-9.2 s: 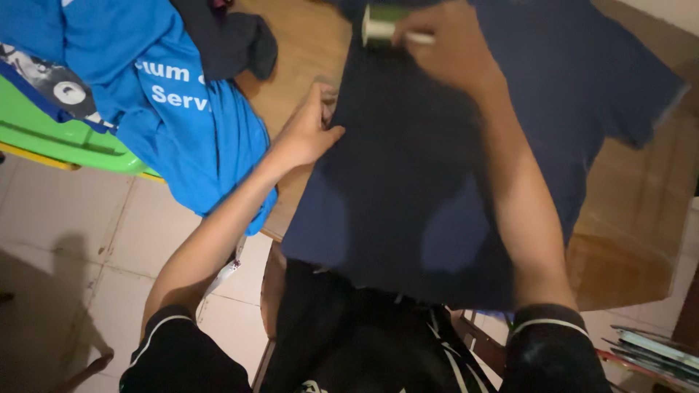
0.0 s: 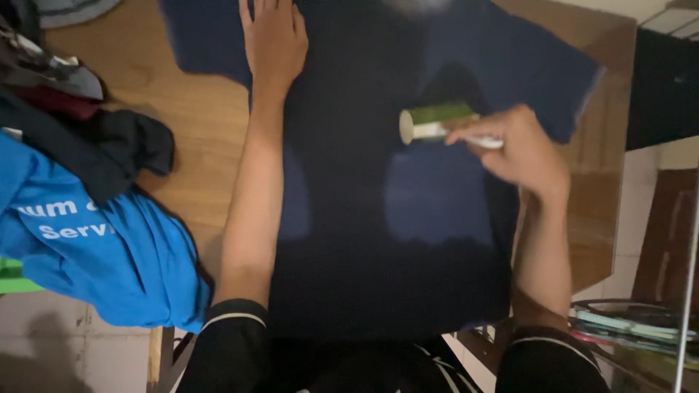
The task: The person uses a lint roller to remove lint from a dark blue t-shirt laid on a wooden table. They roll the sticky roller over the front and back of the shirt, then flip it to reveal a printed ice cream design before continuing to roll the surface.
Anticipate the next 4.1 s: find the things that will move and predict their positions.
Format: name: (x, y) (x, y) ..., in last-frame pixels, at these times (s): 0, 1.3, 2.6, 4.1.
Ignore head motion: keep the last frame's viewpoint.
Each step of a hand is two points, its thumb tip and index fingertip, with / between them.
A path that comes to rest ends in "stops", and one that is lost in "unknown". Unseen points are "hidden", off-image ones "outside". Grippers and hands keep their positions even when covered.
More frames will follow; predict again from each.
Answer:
green and white lint roller: (439, 124) (409, 176) (381, 196) (379, 74)
right hand: (465, 140)/(445, 141) (437, 205)/(411, 194) (400, 236)/(388, 230) (380, 95)/(395, 105)

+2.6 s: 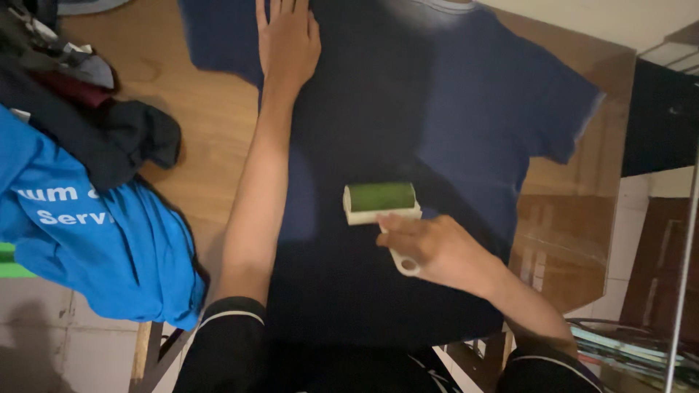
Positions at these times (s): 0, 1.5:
green and white lint roller: (382, 204) (388, 86)
right hand: (399, 245)/(387, 238) (388, 106)/(402, 117)

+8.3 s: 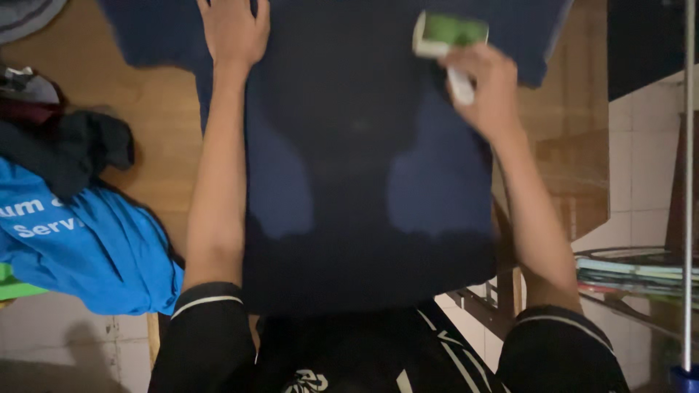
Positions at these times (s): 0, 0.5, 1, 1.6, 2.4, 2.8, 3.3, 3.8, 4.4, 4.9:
green and white lint roller: (450, 38) (447, 123) outside (394, 33) (340, 116) outside (356, 136) outside (365, 149) outside
right hand: (454, 79)/(446, 62) (458, 159)/(448, 138) (482, 2)/outside (422, 57)/(399, 42) (376, 126)/(353, 120) outside (384, 175)/(367, 165) (361, 7)/outside (377, 190)/(369, 184) (375, 17)/(364, 12)

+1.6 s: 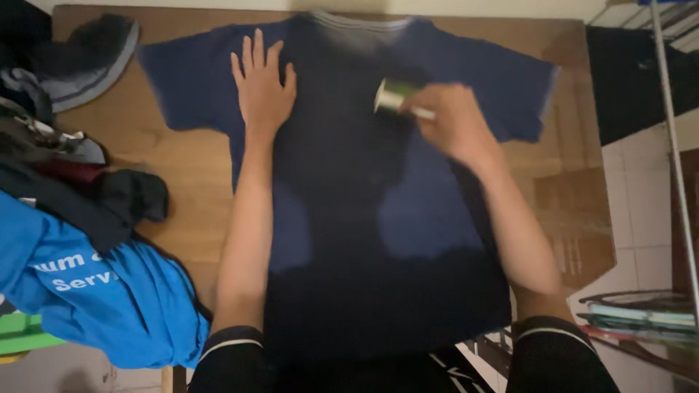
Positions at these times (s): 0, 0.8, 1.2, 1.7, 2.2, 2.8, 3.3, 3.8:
green and white lint roller: (399, 99) (354, 173) (343, 36) (369, 188) (348, 52) (378, 200) (366, 65) (374, 196)
left hand: (289, 68)/(278, 43) (286, 68)/(274, 44) (284, 67)/(273, 42) (287, 66)/(272, 42) (238, 60)/(217, 37) (217, 59)/(197, 42) (253, 77)/(233, 55) (264, 106)/(245, 82)
right hand: (425, 118)/(404, 107) (387, 181)/(366, 176) (364, 58)/(347, 55) (396, 223)/(380, 214) (369, 80)/(353, 72) (390, 238)/(383, 233) (381, 86)/(371, 82) (387, 229)/(375, 223)

